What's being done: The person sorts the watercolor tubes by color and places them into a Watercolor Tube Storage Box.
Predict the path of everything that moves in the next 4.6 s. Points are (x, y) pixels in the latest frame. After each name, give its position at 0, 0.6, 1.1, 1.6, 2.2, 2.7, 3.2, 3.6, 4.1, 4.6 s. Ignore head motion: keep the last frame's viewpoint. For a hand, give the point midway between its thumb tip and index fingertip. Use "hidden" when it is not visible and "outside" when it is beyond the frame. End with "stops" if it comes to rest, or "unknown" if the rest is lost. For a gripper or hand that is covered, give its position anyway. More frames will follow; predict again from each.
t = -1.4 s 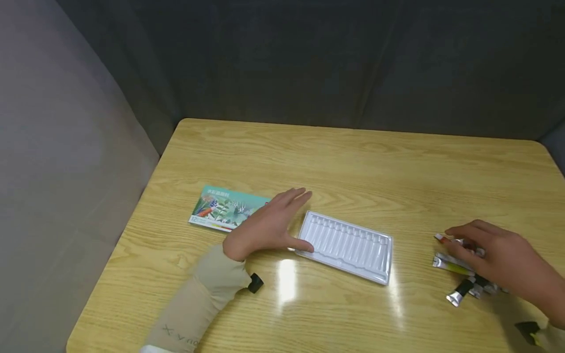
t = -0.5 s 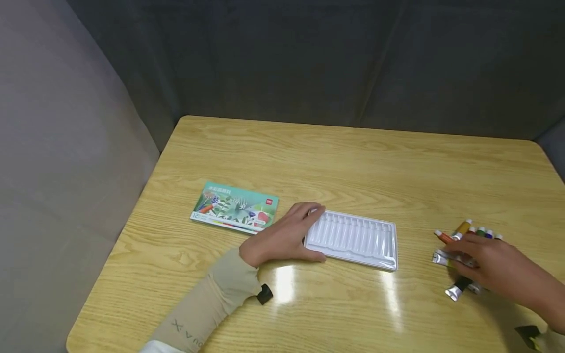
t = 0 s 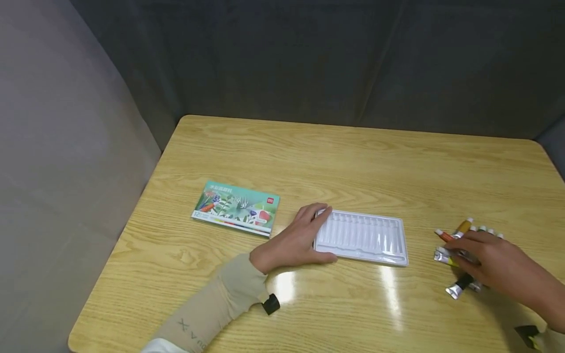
white paint tube: (450, 254) (451, 255) (434, 246) (410, 239) (390, 235) (361, 228) (341, 225) (335, 224) (329, 225) (329, 226)
right hand: (454, 254) (443, 251) (430, 243) (406, 235) (384, 225) (361, 218) (345, 217) (342, 217) (337, 217) (337, 216)

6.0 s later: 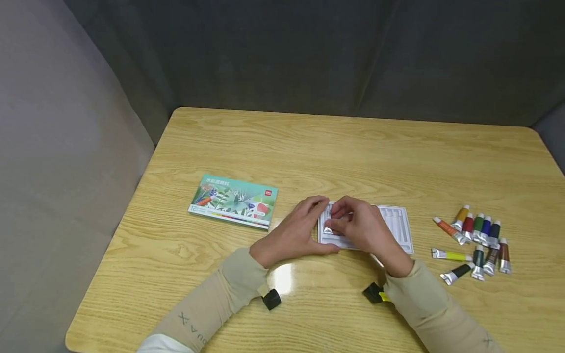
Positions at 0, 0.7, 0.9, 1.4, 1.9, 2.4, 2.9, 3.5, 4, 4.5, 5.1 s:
right hand: (337, 217) (336, 220) (335, 222) (336, 222) (337, 222) (336, 222) (337, 222) (343, 219) (362, 209) (405, 214) (442, 241)

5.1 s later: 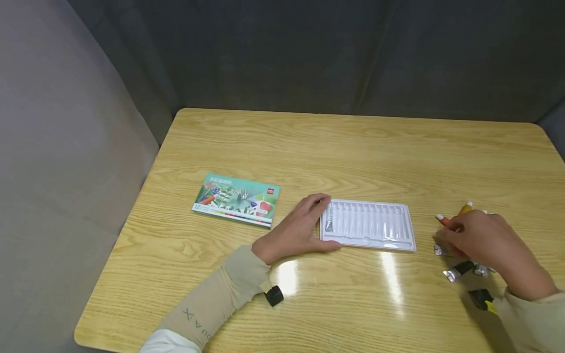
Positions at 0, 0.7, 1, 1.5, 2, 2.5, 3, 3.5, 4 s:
lemon yellow paint tube: (452, 252) (448, 245) (442, 243) (436, 239) (435, 239) (433, 237) (425, 229) (404, 214) (374, 209)
right hand: (445, 238) (441, 242) (437, 242) (441, 240) (443, 238) (433, 230) (426, 221) (405, 206) (376, 202)

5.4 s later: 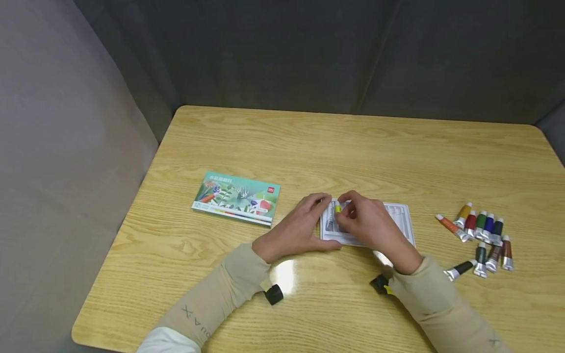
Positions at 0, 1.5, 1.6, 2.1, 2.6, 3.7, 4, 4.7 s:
right hand: (346, 208) (342, 210) (342, 211) (341, 211) (341, 211) (357, 207) (374, 203) (424, 207)

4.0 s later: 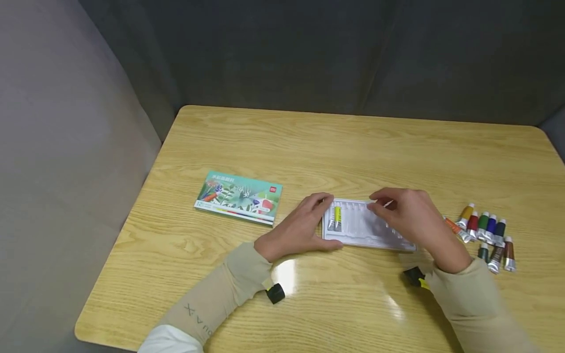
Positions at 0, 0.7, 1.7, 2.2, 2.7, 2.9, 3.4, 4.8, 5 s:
orange paint tube: (456, 228) hidden (450, 223) (450, 222) (449, 223) (449, 224) (443, 221) (365, 211) (358, 212)
right hand: (376, 203) (426, 208) (444, 218) (443, 218) (442, 220) (444, 221) (436, 219) (368, 203) (362, 203)

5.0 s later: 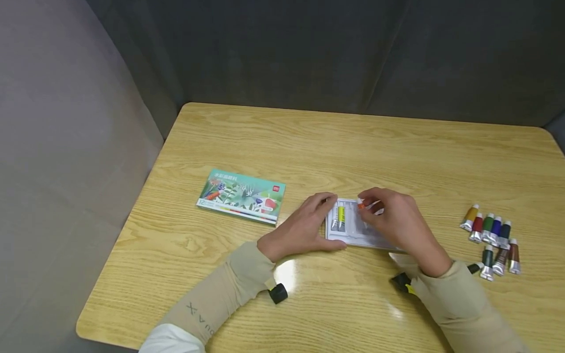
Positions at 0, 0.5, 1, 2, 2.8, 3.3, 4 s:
orange paint tube: (363, 213) (362, 212) (364, 211) (405, 204) (432, 215) stops
right hand: (366, 204) (364, 203) (367, 201) (405, 196) (431, 206) (438, 203) (473, 205)

